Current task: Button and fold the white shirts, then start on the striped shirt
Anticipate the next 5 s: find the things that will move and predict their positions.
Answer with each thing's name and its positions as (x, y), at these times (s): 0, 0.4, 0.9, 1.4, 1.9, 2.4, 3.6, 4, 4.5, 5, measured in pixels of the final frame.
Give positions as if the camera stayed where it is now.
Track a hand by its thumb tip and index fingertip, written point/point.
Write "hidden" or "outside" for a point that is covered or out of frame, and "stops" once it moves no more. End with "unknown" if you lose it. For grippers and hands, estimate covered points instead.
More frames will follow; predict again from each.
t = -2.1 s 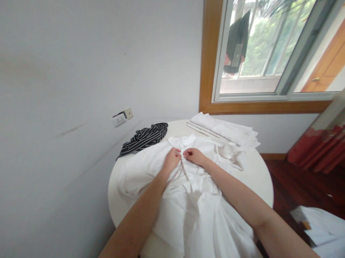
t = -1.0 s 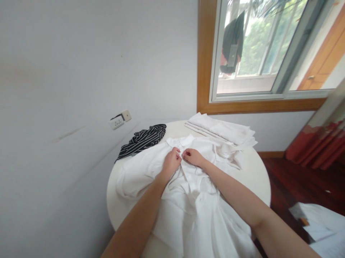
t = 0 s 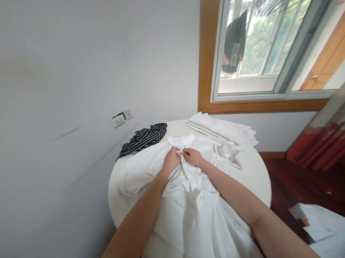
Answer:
left hand: (178, 156)/(179, 150) (180, 155)/(180, 152) (180, 156)/(180, 153) (176, 154)/(178, 150) (179, 157)/(180, 151) (177, 156)/(180, 151) (179, 154)/(181, 148) (177, 151)/(178, 147) (175, 146)/(176, 143) (174, 144)/(176, 140)
right hand: (183, 153)/(183, 156) (183, 153)/(183, 156) (183, 152)/(184, 156) (189, 150)/(186, 150) (185, 158)/(186, 149) (186, 156)/(183, 150) unknown

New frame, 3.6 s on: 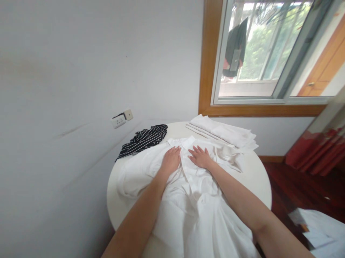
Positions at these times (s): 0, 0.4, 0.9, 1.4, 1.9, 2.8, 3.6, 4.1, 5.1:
left hand: (179, 156)/(182, 149) (178, 153)/(178, 149) (175, 148)/(176, 144) (174, 145)/(176, 141) (177, 149)/(178, 144) (180, 152)/(181, 147) (180, 152)/(182, 146) (178, 151)/(182, 148) (182, 154)/(182, 148)

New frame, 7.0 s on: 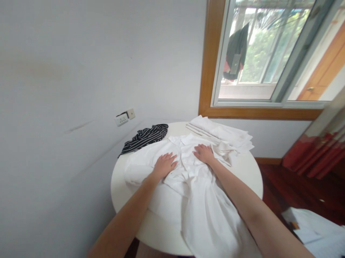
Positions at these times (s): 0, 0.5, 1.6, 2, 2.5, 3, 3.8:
left hand: (177, 162)/(176, 156) (179, 161)/(177, 152) (181, 162)/(183, 158) (177, 160)/(179, 160) (180, 167)/(179, 165) (180, 166)/(179, 167) (195, 189)/(201, 176)
right hand: (194, 152)/(195, 148) (185, 162)/(185, 155) (185, 166)/(183, 158) (187, 165)/(184, 160) (182, 169)/(184, 165) (187, 167)/(186, 167) (216, 161)/(217, 160)

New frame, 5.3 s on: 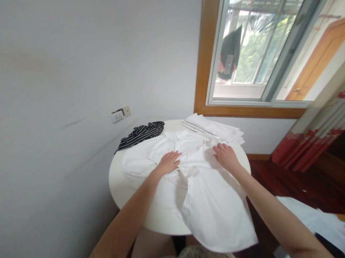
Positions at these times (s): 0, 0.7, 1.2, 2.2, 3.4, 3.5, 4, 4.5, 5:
left hand: (179, 161)/(181, 154) (181, 163)/(180, 152) (168, 173)/(160, 173) (164, 180)/(162, 173) (173, 175)/(172, 171) (177, 176)/(174, 175) (158, 175)/(157, 179) (169, 192)/(164, 195) (147, 178)/(147, 177)
right hand: (215, 154)/(214, 151) (196, 159)/(197, 151) (177, 166)/(174, 157) (179, 158)/(174, 157) (183, 153)/(176, 152) (183, 152)/(177, 151) (184, 158)/(179, 151) (189, 152)/(190, 147) (193, 151)/(192, 146)

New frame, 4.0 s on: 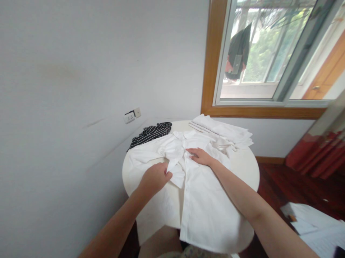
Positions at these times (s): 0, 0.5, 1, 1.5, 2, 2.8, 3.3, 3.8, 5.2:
left hand: (166, 172)/(165, 175) (176, 189)/(171, 191) (156, 173)/(156, 172) (146, 171)/(150, 161) (192, 178)/(194, 176) (168, 172)/(168, 173) (177, 167)/(174, 174) (162, 162)/(161, 166) (167, 188)/(170, 181)
right hand: (190, 157)/(186, 150) (196, 152)/(197, 147) (200, 150)/(199, 146) (199, 151)/(199, 146) (188, 149)/(189, 152) (188, 151)/(189, 152) (190, 152)/(190, 148) (191, 152)/(190, 148) (187, 153)/(185, 150)

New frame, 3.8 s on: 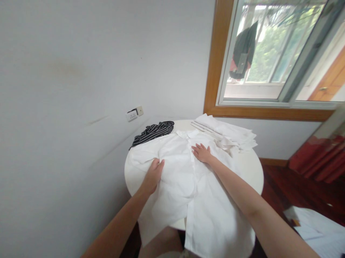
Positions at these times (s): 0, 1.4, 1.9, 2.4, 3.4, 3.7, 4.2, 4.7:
white button-up shirt: (193, 180) (195, 182) (195, 183) (194, 182) (194, 190) (193, 190) (191, 187) (192, 186)
left hand: (165, 161)/(164, 165) (170, 188)/(173, 181) (165, 176)/(171, 177) unknown
right hand: (193, 152)/(192, 148) (190, 153)/(187, 149) (187, 166)/(184, 156) (191, 165)/(189, 153) (196, 156)/(195, 149) (197, 159)/(196, 152) (194, 161)/(193, 153) (206, 155)/(202, 150)

